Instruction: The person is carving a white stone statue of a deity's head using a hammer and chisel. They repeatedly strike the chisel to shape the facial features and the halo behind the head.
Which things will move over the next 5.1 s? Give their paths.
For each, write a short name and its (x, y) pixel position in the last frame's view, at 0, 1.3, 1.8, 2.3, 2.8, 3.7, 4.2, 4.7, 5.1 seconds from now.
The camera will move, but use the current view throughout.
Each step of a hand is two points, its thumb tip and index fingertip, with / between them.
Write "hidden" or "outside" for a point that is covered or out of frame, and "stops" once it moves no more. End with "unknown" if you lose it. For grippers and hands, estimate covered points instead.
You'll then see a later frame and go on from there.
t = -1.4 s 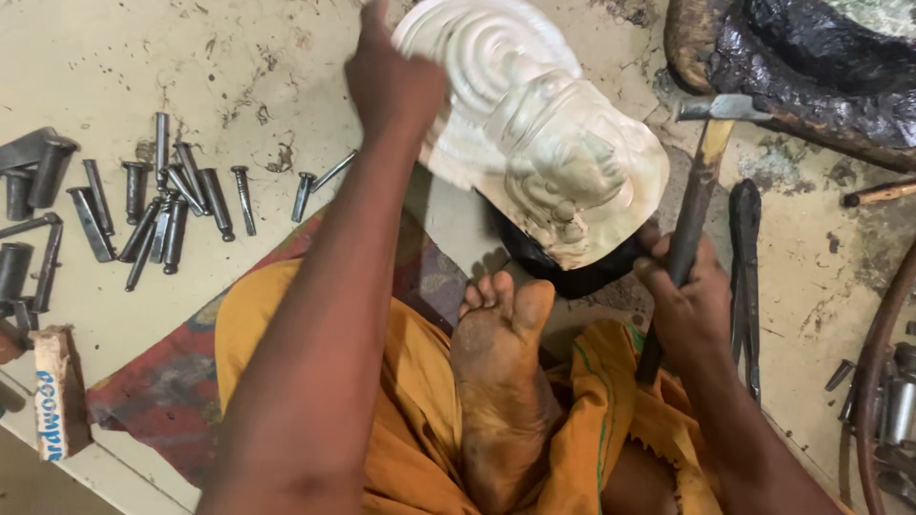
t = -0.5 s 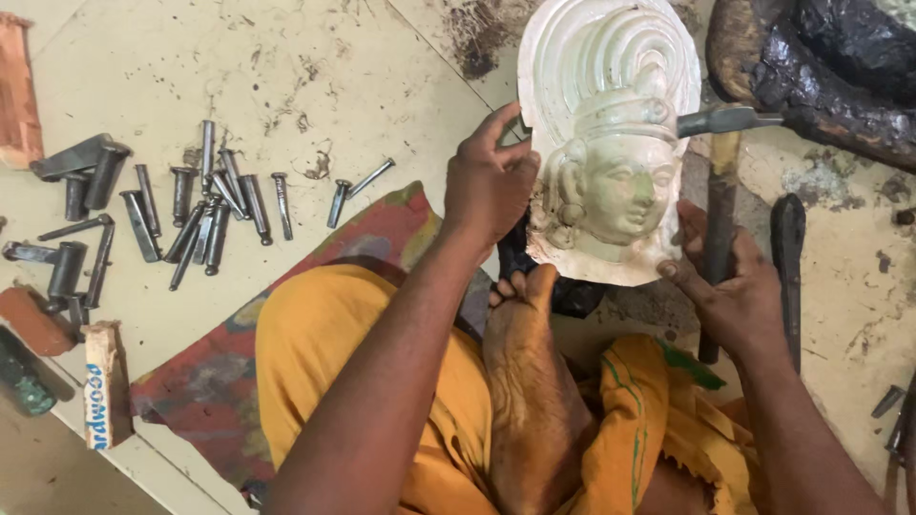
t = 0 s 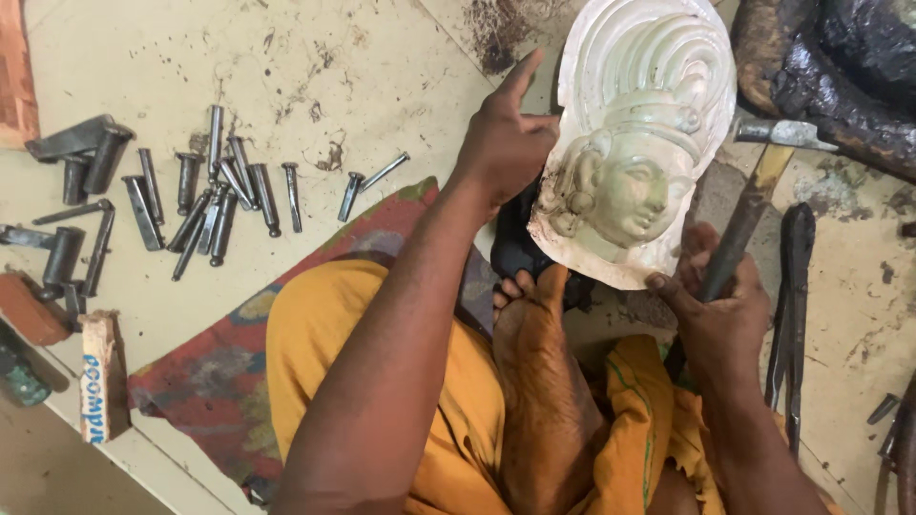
wooden-handled hammer: (740, 229) (757, 267) (786, 390) (707, 361) (657, 357) (686, 347) (680, 347) (670, 354) (672, 345)
small steel chisel: hidden (506, 133) (507, 131) (508, 129) (510, 110) (552, 112) (552, 115) (539, 102) (524, 92)
left hand: (547, 132)/(527, 54) (496, 166)/(503, 152) (510, 160)/(508, 160) (494, 149)/(487, 149) (523, 120)/(523, 95) (572, 111)/(555, 68) (575, 115)/(551, 73) (554, 101)/(532, 62) (534, 89)/(521, 47)
right hand: (655, 276)/(694, 258) (695, 258)/(731, 258) (762, 334)/(762, 329) (686, 396)/(673, 383) (642, 398)/(640, 398) (691, 357)/(665, 349) (685, 359)/(664, 352) (676, 369)/(658, 370) (684, 359)/(659, 361)

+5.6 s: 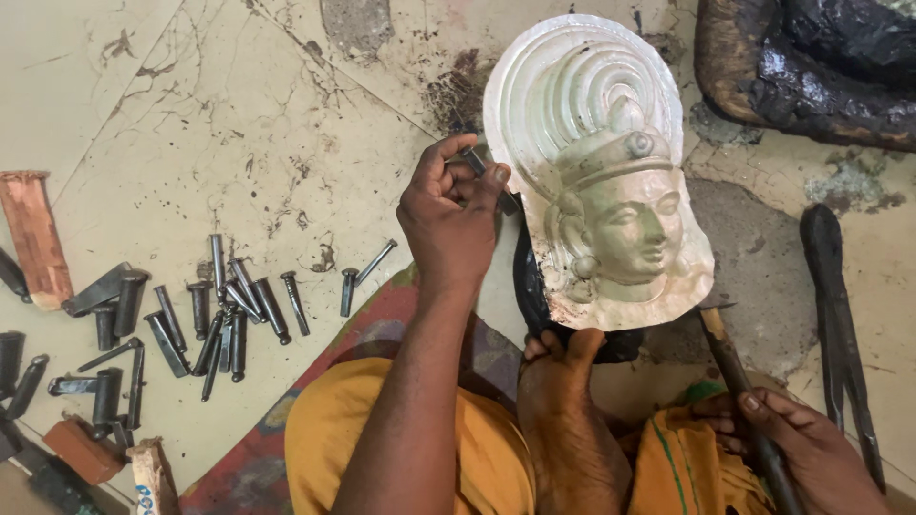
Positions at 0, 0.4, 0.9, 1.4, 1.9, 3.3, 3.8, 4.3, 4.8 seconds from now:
wooden-handled hammer: (739, 386) (761, 390) (795, 358) (911, 398) (834, 354) (700, 348) (858, 396) (842, 357) (816, 376)
small steel chisel: (490, 175) (579, 218) (605, 265) (633, 262) (601, 256) hidden (626, 290) (628, 276) (615, 282)
left hand: (500, 171)/(473, 145) (576, 221)/(595, 202) (584, 266)/(627, 230) (593, 272)/(649, 225) (592, 258)/(627, 210) (581, 280)/(649, 226) (592, 274)/(656, 243) (585, 277)/(669, 225) (592, 257)/(654, 217)
right hand: (750, 399)/(726, 397) (764, 414)/(748, 402) (779, 403)/(825, 350) (725, 390)/(747, 346) (798, 390)/(863, 359) (705, 406)/(718, 366) (774, 390)/(792, 382) (787, 376)/(851, 347) (772, 393)/(808, 353)

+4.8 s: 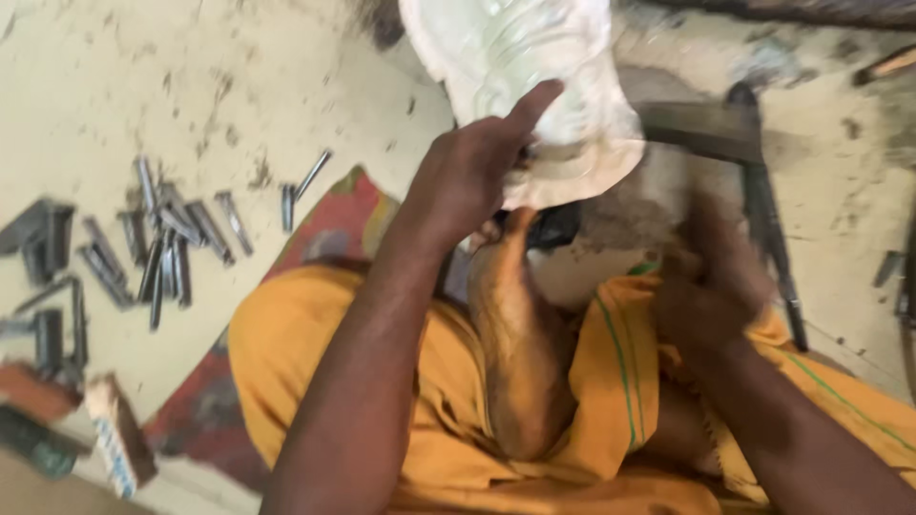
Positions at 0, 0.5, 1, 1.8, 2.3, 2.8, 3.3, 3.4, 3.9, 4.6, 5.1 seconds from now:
wooden-handled hammer: (704, 207) (733, 176) (748, 209) (746, 140) (673, 192) (661, 205) (662, 203) (660, 204) (645, 144) stops
small steel chisel: (527, 150) (523, 121) (529, 131) (329, 72) (369, 124) (364, 132) (362, 127) (357, 130) (341, 129) stops
left hand: (505, 131)/(552, 72) (501, 108)/(537, 15) (515, 127)/(532, 67) (314, 43)/(263, 7) (378, 134)/(365, 101) (382, 141)/(364, 113) (376, 132)/(358, 122) (377, 133)/(361, 123) (355, 127)/(340, 115) (352, 128)/(343, 123) (356, 130)/(339, 110)
right hand: (669, 232)/(697, 188) (682, 221)/(724, 181) (657, 243)/(708, 188) (716, 178)/(765, 130) (674, 212)/(686, 194) (658, 227)/(666, 208) (657, 227)/(674, 212) (657, 225)/(673, 208) (648, 171)/(658, 153) stops

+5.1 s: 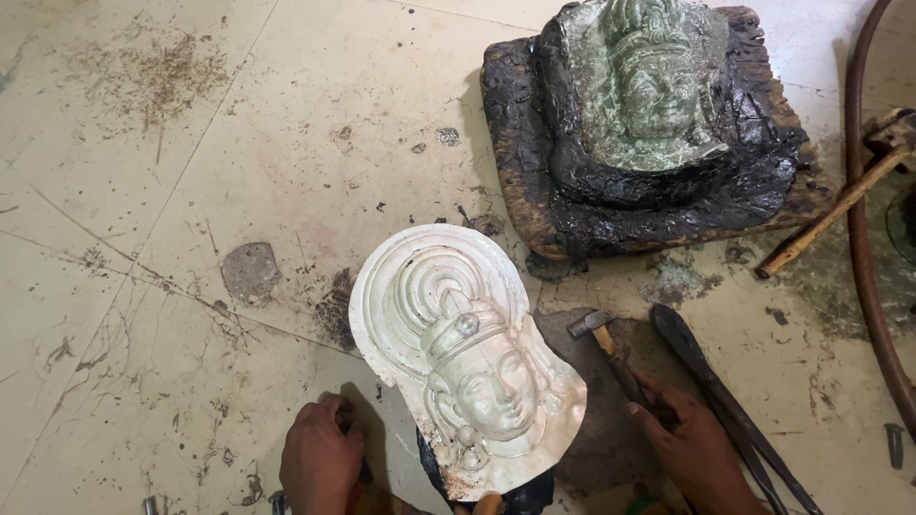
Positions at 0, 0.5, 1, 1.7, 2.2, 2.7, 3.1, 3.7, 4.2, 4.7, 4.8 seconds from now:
wooden-handled hammer: (624, 375) (625, 375) (624, 376) (625, 375) (628, 380) (637, 396) (645, 404) (631, 381) (627, 386) stops
small steel chisel: (348, 425) (348, 431) (353, 440) (352, 437) (351, 420) (355, 409) (359, 399) stops
left hand: (359, 426)/(344, 409) (361, 424)/(340, 406) (364, 427)/(327, 404) (360, 431)/(336, 404) (366, 424)/(347, 412) (346, 415)/(340, 397) (363, 412)/(361, 381) (361, 409)/(356, 382) stops
right hand: (629, 405)/(638, 380) (632, 408)/(637, 381) (634, 409)/(640, 383) (635, 409)/(641, 382) (637, 413)/(642, 386) (642, 426)/(650, 399) (648, 431)/(661, 410) (641, 416)/(650, 391) (634, 418)/(640, 389) stops

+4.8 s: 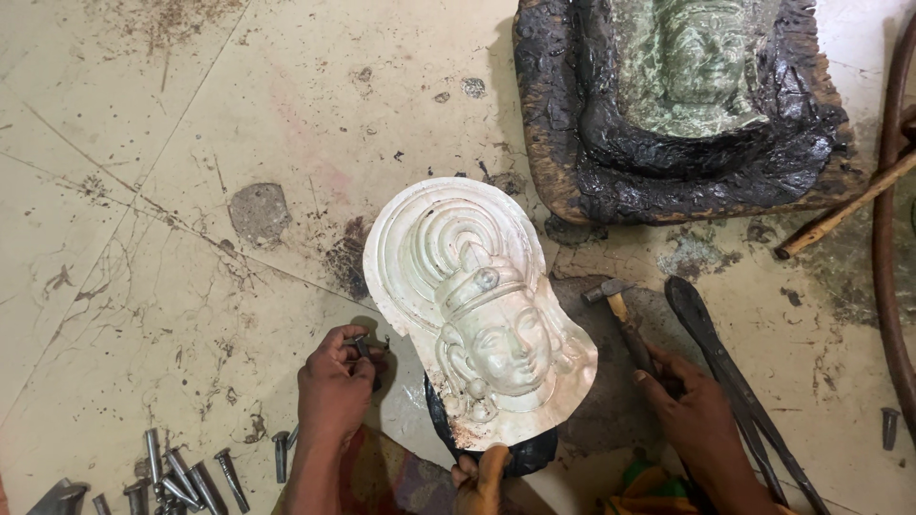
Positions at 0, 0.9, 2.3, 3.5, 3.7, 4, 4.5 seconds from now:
wooden-handled hammer: (634, 345) (645, 360) (647, 369) (646, 372) (644, 372) (642, 375) (639, 379)
small steel chisel: (364, 345) (369, 346) (372, 360) (372, 368) stops
left hand: (369, 363)/(366, 331) (376, 360)/(366, 328) (374, 380)/(364, 346) (378, 378)/(364, 349) stops
right hand: (639, 377)/(647, 348) (649, 390)/(659, 367) (649, 396)/(663, 373) (647, 397)/(656, 375) (646, 399)/(654, 377) (645, 401)/(654, 377) (642, 407)/(652, 385)

